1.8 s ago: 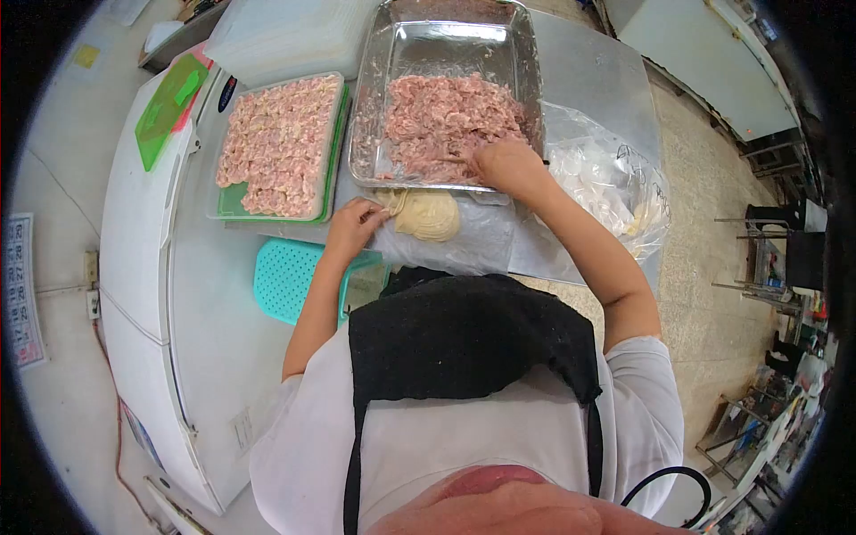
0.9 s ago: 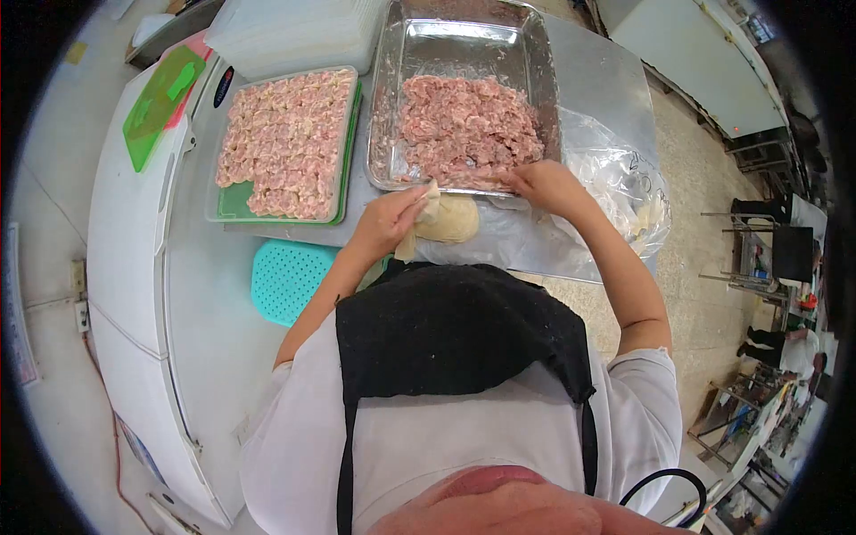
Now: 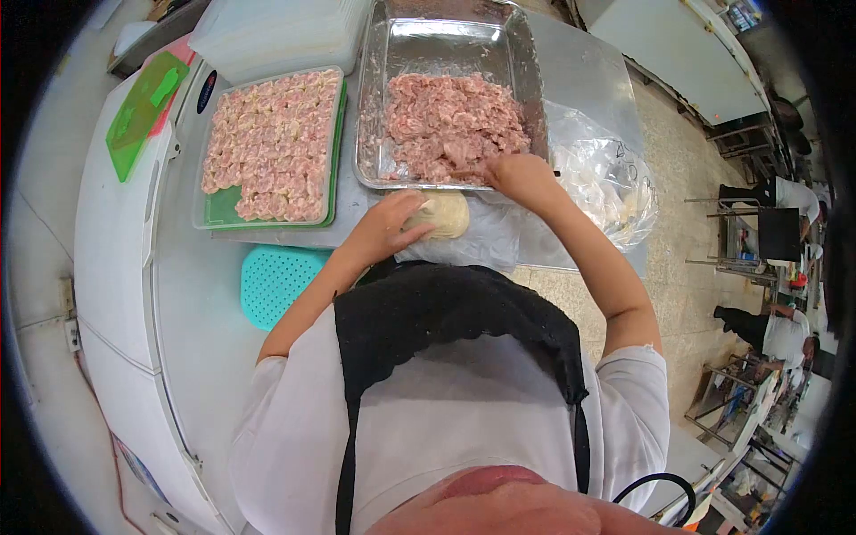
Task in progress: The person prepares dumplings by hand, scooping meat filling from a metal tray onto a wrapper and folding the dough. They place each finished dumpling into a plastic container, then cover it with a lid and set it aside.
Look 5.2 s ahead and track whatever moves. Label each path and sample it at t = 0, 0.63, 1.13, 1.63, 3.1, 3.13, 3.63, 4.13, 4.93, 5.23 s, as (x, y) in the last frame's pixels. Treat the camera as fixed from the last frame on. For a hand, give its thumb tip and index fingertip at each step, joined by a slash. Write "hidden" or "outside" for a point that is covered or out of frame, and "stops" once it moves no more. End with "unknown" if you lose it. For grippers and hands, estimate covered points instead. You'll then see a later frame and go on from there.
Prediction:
metal filling spatula: (473, 171) (486, 186) (436, 160) (446, 126) (452, 157) (456, 147) (419, 170) (427, 156) (447, 142) (506, 78)
round dumpling wrapper: (420, 214) (343, 169) (308, 168) (374, 136) (361, 130) (365, 130) (359, 133) (355, 136) stops
left hand: (425, 219)/(422, 196) (328, 166)/(330, 154) (292, 155)/(302, 138) (350, 118)/(370, 106) (354, 124)/(357, 107) (361, 127)/(364, 110) (346, 121)/(354, 107) stops
right hand: (490, 161)/(502, 161) (505, 182)/(510, 185) (455, 154)/(466, 157) (463, 129)/(470, 141) (472, 156)/(479, 157) (476, 152)/(481, 152) (429, 174)/(441, 174) (446, 153)/(453, 154) (464, 143)/(465, 149) (516, 83)/(531, 89)

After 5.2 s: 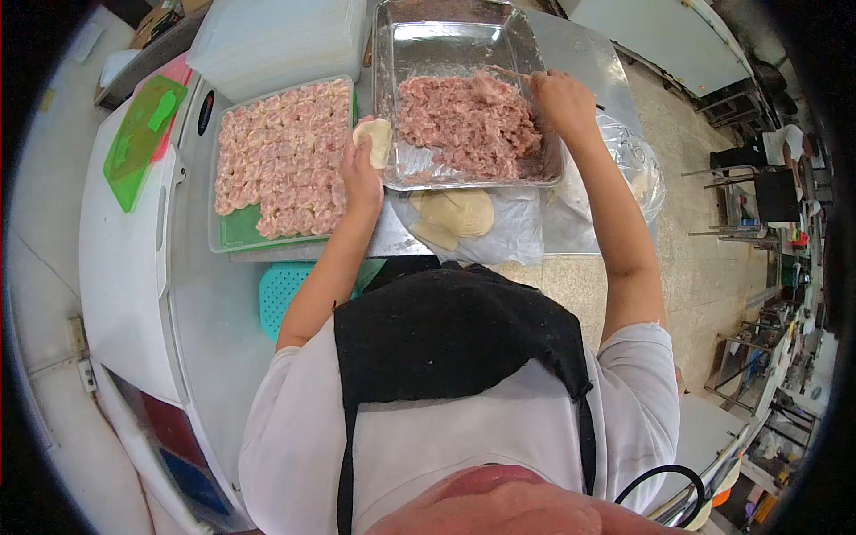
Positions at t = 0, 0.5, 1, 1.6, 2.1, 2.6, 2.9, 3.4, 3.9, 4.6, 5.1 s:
metal filling spatula: (519, 76) (524, 142) (476, 173) (429, 173) (457, 150) (492, 127) (528, 131) (566, 116) (561, 129) (556, 127) (551, 122)
round dumpling wrapper: (374, 142) (375, 141) (374, 141) (333, 154) (415, 134) (455, 128) (477, 127) (489, 102) (504, 118) (519, 115) (467, 125)
left hand: (365, 131)/(369, 115) (368, 131)/(373, 116) (372, 131)/(371, 118) (315, 143)/(321, 131) (369, 92)/(415, 84) (437, 95)/(444, 88) (439, 95)/(462, 90) (466, 79)/(472, 72) (527, 136)/(523, 111) (546, 139)/(539, 107) (494, 145)/(484, 111)
right hand: (529, 81)/(542, 85) (541, 140)/(544, 145) (504, 168)/(509, 169) (446, 172)/(459, 176) (471, 153)/(476, 161) (515, 137)/(513, 131) (548, 137)/(543, 132) (577, 125)/(571, 120) (586, 139)/(580, 133) stops

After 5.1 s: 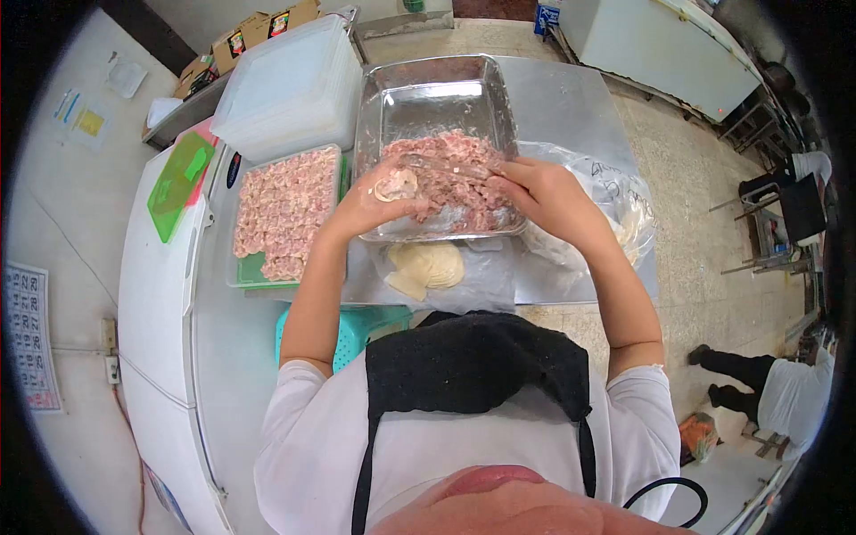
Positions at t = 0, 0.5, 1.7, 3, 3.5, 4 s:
metal filling spatula: (463, 170) (311, 241) (389, 257) (471, 224) (480, 199) (455, 184)
round dumpling wrapper: (395, 185) (285, 237) (257, 254) stops
round dumpling wrapper: hidden hidden hidden (410, 263) (426, 261) (409, 237)
left hand: (419, 200)/(413, 170) (300, 255)/(292, 230) (260, 257)/(242, 225) (408, 258)/(404, 258) (423, 254)/(423, 245) (409, 226)/(408, 220)
right hand: (496, 181)/(498, 169) (342, 247)/(345, 231) (396, 279)/(403, 267) (493, 221)/(497, 219) (498, 202)/(509, 204) (458, 184)/(467, 184)

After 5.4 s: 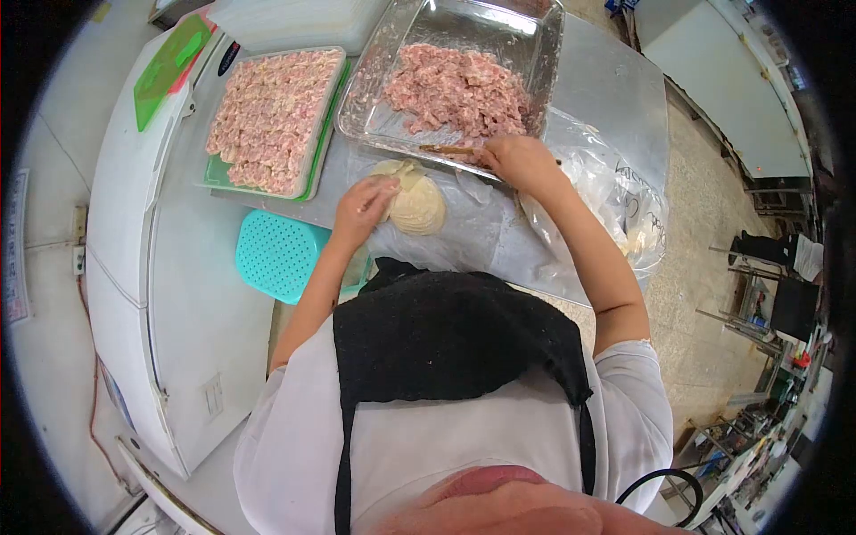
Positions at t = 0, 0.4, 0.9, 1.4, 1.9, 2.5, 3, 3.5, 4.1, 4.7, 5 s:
metal filling spatula: (457, 150) (486, 161) (430, 146) (407, 85) (394, 133) (447, 118) (440, 119) (423, 99) (477, 102) (475, 118) (470, 120)
round dumpling wrapper: (396, 177) (359, 169) (281, 108) (230, 111) (232, 112) (373, 98) (381, 101) (322, 71) (386, 74) (412, 94) (392, 75)
left hand: (390, 195)/(396, 182) (359, 149)/(357, 146) (307, 100)/(308, 108) (252, 105)/(266, 104) (275, 101)/(287, 89) (348, 67)/(399, 58) (362, 65)/(402, 68) (399, 104)/(414, 64) (408, 100)/(401, 63) (443, 131)/(446, 99) (423, 100)/(420, 88)
right hand: (483, 149)/(494, 153) (510, 160)/(514, 164) (450, 153)/(456, 157) (425, 81)/(430, 86) (403, 133)/(419, 142) (467, 128)/(474, 126) (472, 131)/(474, 119) (450, 111)/(464, 117) (498, 116)/(501, 105) (503, 141)/(504, 135) (497, 129)/(501, 125)

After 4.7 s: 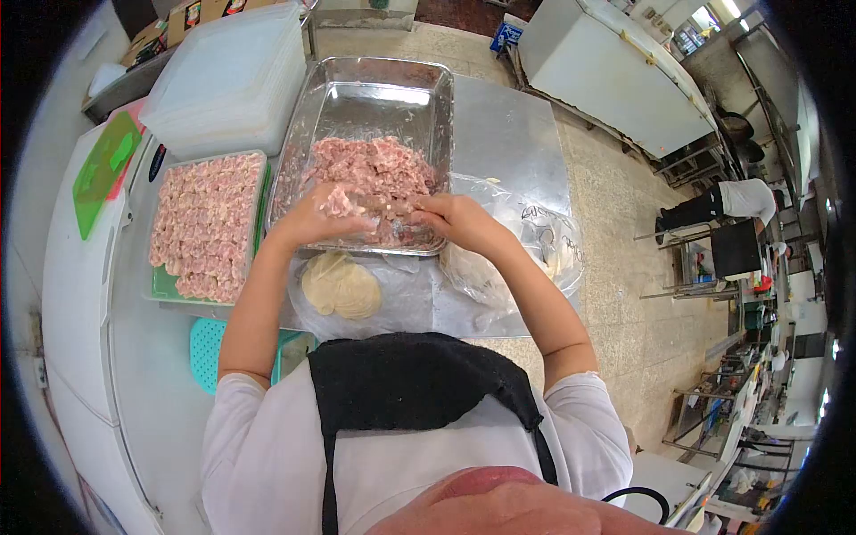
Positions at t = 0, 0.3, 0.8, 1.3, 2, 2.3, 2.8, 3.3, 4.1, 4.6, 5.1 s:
metal filling spatula: (391, 206) (385, 205) (366, 207) (409, 197) (385, 215) (316, 250) (300, 288) (313, 304) (376, 271) (410, 254) (408, 223)
round dumpling wrapper: (340, 203) (322, 185) (326, 194) (325, 193) (325, 222) (258, 241) (147, 276) (160, 263) stops
creased dumpling wrapper: hidden hidden hidden hidden hidden hidden hidden hidden (357, 289) (357, 289) (336, 279)
left hand: (366, 224)/(362, 193) (342, 196)/(338, 185) (340, 214)/(341, 194) (344, 204)/(337, 153) (350, 242)/(336, 205) (278, 261)/(270, 227) (150, 285)/(140, 263) (166, 273)/(147, 244) (353, 300)/(355, 274) (365, 291)/(363, 265) (342, 283)/(338, 269)
right hand: (417, 220)/(418, 214) (410, 208)/(413, 203) (392, 220)/(392, 208) (434, 211)/(433, 202) (426, 226)/(421, 209) (343, 264)/(348, 253) (311, 314)/(312, 299) (321, 334)/(324, 316) (393, 296)/(391, 273) (431, 271)/(425, 255) (425, 216)/(432, 217)

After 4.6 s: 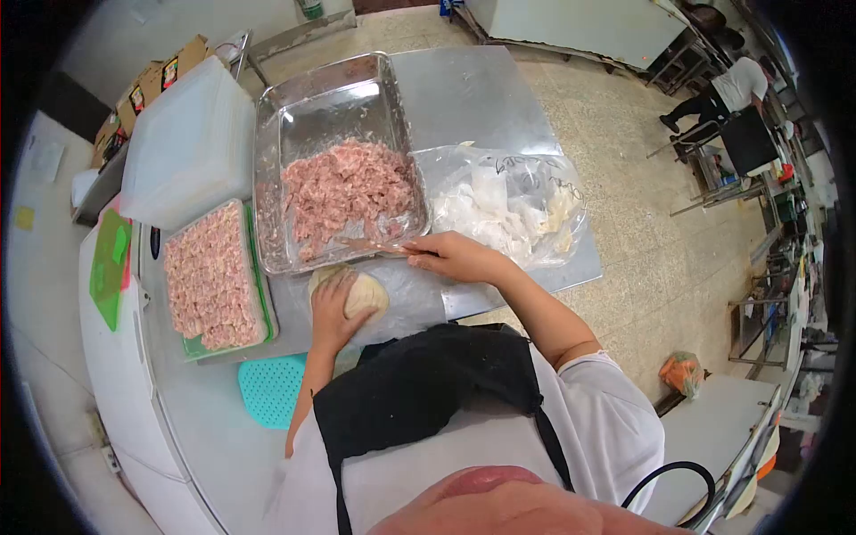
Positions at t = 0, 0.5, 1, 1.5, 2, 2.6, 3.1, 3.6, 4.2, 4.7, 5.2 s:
metal filling spatula: (388, 249) (383, 217) (371, 235) (354, 223) (339, 265) (346, 239) (353, 235) (350, 221) (315, 239) (339, 235) (312, 238)
creased dumpling wrapper: (358, 293) (338, 291) (322, 298) (345, 276) (328, 285) (327, 288) (327, 284) (335, 290) (291, 286) (333, 295) (313, 274)
left hand: (364, 296)/(354, 272) (342, 294)/(334, 282) (320, 304)/(313, 285) (353, 297)/(345, 271) (315, 295)/(309, 280) (321, 302)/(321, 284) (321, 300)/(315, 284) (323, 288)/(319, 281) (264, 291)/(269, 273) (323, 301)/(322, 286) (286, 266)/(302, 256)
right hand: (412, 259)/(405, 245) (396, 205)/(404, 204) (389, 228)/(405, 223) (381, 224)/(394, 221) (360, 273)/(363, 265) (357, 230)/(370, 227) (363, 224)/(376, 220) (358, 212)/(369, 208) (320, 229)/(341, 224) (334, 228)/(353, 224) (311, 255)/(321, 253)

